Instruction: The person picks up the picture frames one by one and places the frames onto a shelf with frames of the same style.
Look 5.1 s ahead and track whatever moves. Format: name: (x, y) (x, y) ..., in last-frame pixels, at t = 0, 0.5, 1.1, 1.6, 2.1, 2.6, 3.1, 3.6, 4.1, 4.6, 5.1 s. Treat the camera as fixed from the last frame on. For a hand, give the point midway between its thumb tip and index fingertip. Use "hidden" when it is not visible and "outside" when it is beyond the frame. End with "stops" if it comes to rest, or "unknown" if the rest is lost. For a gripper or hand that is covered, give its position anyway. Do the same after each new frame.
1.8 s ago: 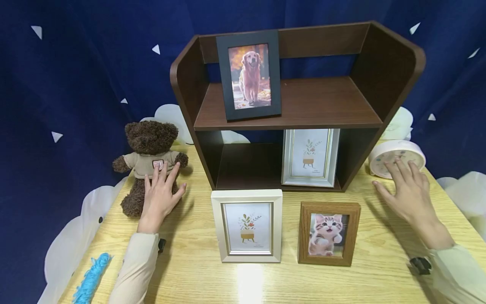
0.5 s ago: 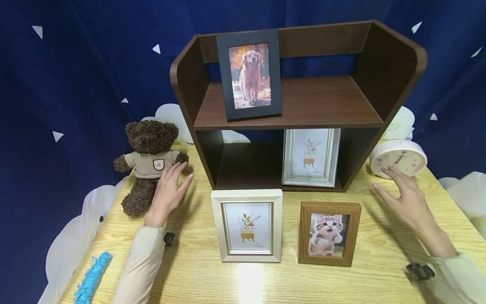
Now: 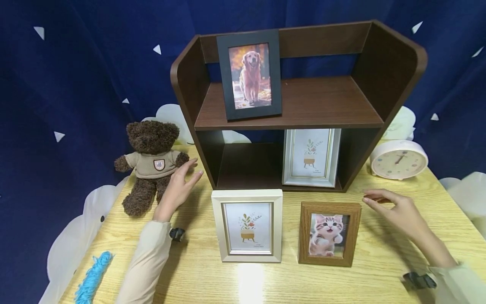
wooden frame with kitten photo: (329, 234) (329, 234) (329, 234) (329, 234) (329, 234) (329, 234) (328, 233) (329, 234) (329, 234) (328, 232) (330, 223)
right hand: (367, 197) (364, 209) (361, 223) (360, 235) (361, 240) (355, 242) (353, 242) (354, 241) (355, 242) (354, 239) (357, 230)

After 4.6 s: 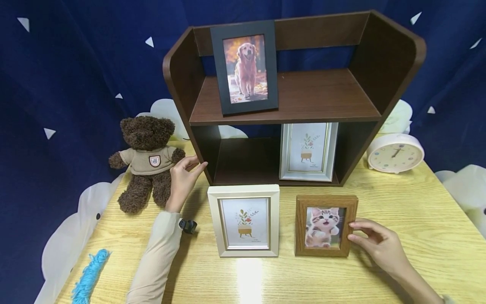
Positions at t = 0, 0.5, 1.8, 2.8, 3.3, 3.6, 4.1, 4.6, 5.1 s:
wooden frame with kitten photo: (325, 226) (327, 217) (335, 181) (343, 142) (346, 122) (348, 110) (353, 91) (345, 77) (334, 69)
right hand: (351, 233) (354, 224) (366, 189) (377, 152) (380, 132) (383, 119) (386, 100) (377, 84) (365, 74)

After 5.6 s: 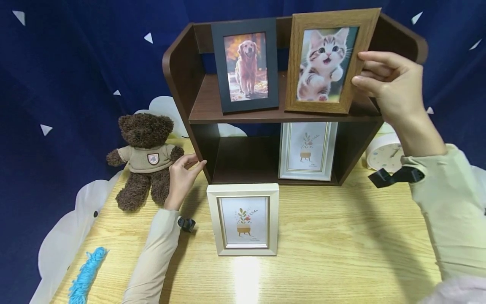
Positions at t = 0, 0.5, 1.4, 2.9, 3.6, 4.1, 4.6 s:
right hand: (358, 68) (357, 67) (357, 66) (355, 71) (361, 76) (364, 90) (363, 105)

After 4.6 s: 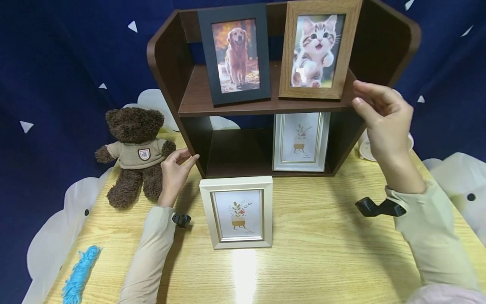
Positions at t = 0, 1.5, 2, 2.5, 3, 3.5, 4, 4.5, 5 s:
left hand: (197, 153) (197, 153) (197, 153) (197, 153) (197, 153) (196, 153) (195, 170) (193, 198) (202, 213)
right hand: (357, 93) (344, 145) (345, 156) (351, 161) (352, 160) (349, 156) (350, 152) stops

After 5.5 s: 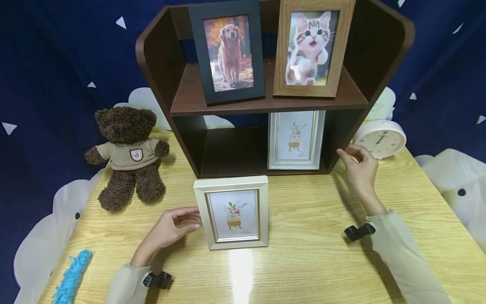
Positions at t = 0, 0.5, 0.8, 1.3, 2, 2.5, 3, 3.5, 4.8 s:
cream frame with flower print: (234, 214) (234, 214) (234, 214) (234, 213) (235, 213) (234, 212) (235, 212) (236, 211) (232, 175)
left hand: (202, 218) (205, 220) (206, 221) (207, 221) (208, 219) (207, 218) (207, 218) (208, 217) (206, 182)

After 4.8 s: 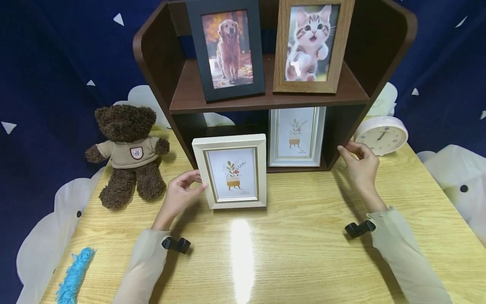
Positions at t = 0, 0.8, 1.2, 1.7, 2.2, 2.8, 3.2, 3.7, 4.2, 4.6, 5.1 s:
cream frame with flower print: (232, 172) (232, 157) (234, 152) (235, 146) (234, 142) (235, 138) stops
left hand: (206, 180) (208, 165) (210, 159) (212, 153) (212, 149) (215, 145) stops

